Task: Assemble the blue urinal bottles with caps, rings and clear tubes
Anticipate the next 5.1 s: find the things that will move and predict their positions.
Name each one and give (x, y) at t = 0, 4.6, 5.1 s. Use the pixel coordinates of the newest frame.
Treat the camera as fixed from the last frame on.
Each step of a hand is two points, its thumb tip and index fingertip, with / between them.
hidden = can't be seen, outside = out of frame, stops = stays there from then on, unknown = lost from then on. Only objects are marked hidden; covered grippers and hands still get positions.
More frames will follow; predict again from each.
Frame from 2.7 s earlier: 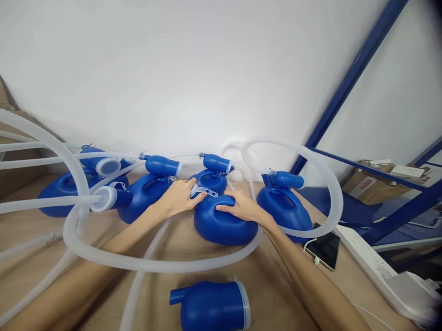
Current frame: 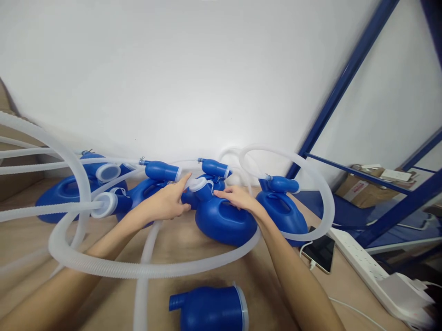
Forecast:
blue urinal bottle: (225, 219) (238, 207) (238, 207)
blue funnel cup with hook: (211, 308) (320, 211) (272, 223)
clear corrugated tube: (148, 270) hidden (317, 80)
right hand: (211, 191)/(227, 201) (354, 190)/(309, 159) (273, 208)/(260, 148)

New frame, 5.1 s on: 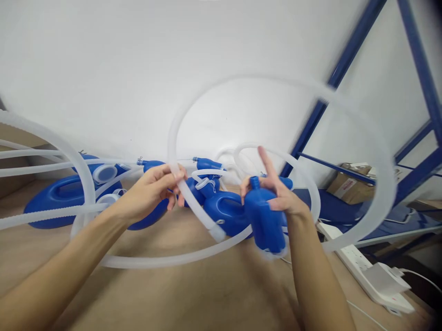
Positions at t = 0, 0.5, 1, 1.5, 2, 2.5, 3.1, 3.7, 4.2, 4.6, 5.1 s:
blue funnel cup with hook: (265, 219) (228, 237) (230, 236) (231, 237) (227, 234) (212, 179) (217, 184) (224, 180) (225, 189) (224, 195) (228, 192)
clear corrugated tube: (304, 85) (309, 65) (365, 24) (221, 32) (278, 26) (293, 69) (287, 98) (307, 93) (294, 118) (287, 125) (292, 129)
left hand: (189, 175)/(186, 182) (171, 152)/(168, 160) (183, 163)/(177, 169) (204, 206)/(205, 202) (205, 210)/(204, 205) (184, 170)/(182, 174) (196, 182)/(193, 181) (180, 172)/(170, 149) (194, 197)/(186, 193) (197, 204)/(186, 205) (203, 202)/(192, 203)
right hand: (265, 204)/(254, 148) (211, 235)/(204, 171) (213, 234)/(204, 170) (204, 245)/(212, 163) (205, 227)/(209, 164) (218, 189)/(217, 169) (224, 175)/(218, 170) (229, 172)/(225, 167) (232, 180)/(220, 172) (231, 195)/(228, 185) (232, 184)/(225, 180)

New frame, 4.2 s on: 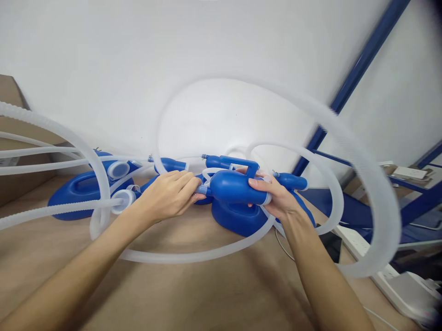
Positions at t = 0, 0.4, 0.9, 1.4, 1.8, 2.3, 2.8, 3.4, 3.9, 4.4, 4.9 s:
blue funnel cup with hook: (237, 188) (237, 194) (241, 190) (244, 178) (248, 176) (242, 177) (243, 178) (240, 182) (238, 184) (237, 181) (239, 184)
clear corrugated tube: (318, 110) (310, 119) (316, 122) (347, 73) (363, 74) (351, 92) (354, 91) (358, 91) (189, 16) (354, 90) (341, 142)
left hand: (205, 195)/(197, 190) (209, 202)/(197, 202) (215, 200)/(203, 200) (209, 188)/(208, 175) (205, 175)/(211, 170) (204, 177)/(206, 192) (207, 182)/(206, 183) (205, 186)/(197, 209) (208, 184)/(199, 214) (213, 183)/(205, 208) (209, 191)/(202, 174)
right hand: (246, 179)/(231, 170) (245, 193)/(241, 183) (246, 182)/(238, 178) (256, 173)/(245, 163) (264, 169)/(248, 155) (255, 172)/(241, 160) (258, 172)/(242, 160) (254, 177)/(239, 165) (244, 193)/(240, 169) (246, 181)/(240, 172) (248, 166)/(232, 167)

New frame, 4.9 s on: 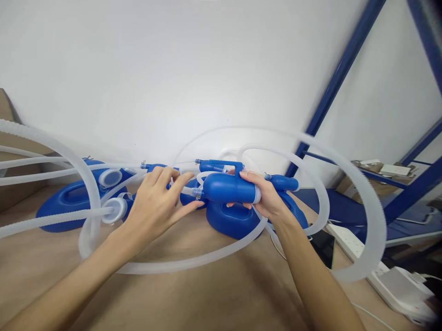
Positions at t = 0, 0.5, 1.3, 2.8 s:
blue urinal bottle: (233, 220) (233, 220) (235, 216) (228, 210)
blue funnel cup with hook: (230, 188) (220, 181) (199, 136) (226, 165)
clear corrugated tube: (318, 145) (309, 167) (337, 171) (325, 173)
left hand: (199, 196)/(192, 179) (192, 194)/(190, 190) (168, 166)/(163, 193) (197, 187)/(191, 178)
right hand: (236, 170)/(223, 171) (241, 174)/(234, 153) (236, 210)/(230, 185) (228, 179)/(231, 183)

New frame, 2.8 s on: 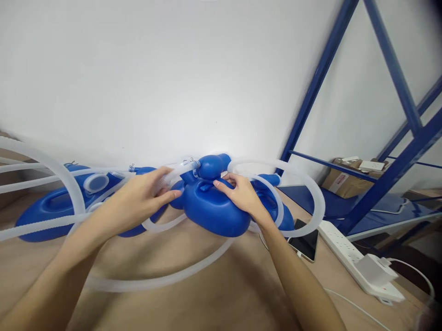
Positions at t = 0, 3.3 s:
blue urinal bottle: (215, 210) (290, 198)
clear corrugated tube: (297, 171) (236, 202)
left hand: (182, 188)/(177, 180) (164, 186)/(167, 185)
right hand: (214, 180)/(219, 183) (293, 190)/(295, 192)

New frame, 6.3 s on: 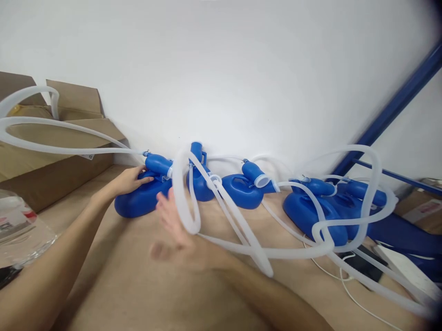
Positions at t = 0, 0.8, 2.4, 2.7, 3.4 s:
blue urinal bottle: (142, 197) (151, 214) hidden (147, 219) (161, 211)
blue funnel cup with hook: (159, 165) (159, 165) (170, 208) (164, 202) (144, 203)
left hand: (155, 175)/(151, 171) (160, 198)/(170, 182) unknown
right hand: (150, 227)/(163, 180) (198, 193)/(195, 179) (170, 232)/(156, 186) (174, 197)/(155, 184) (192, 205)/(183, 182)

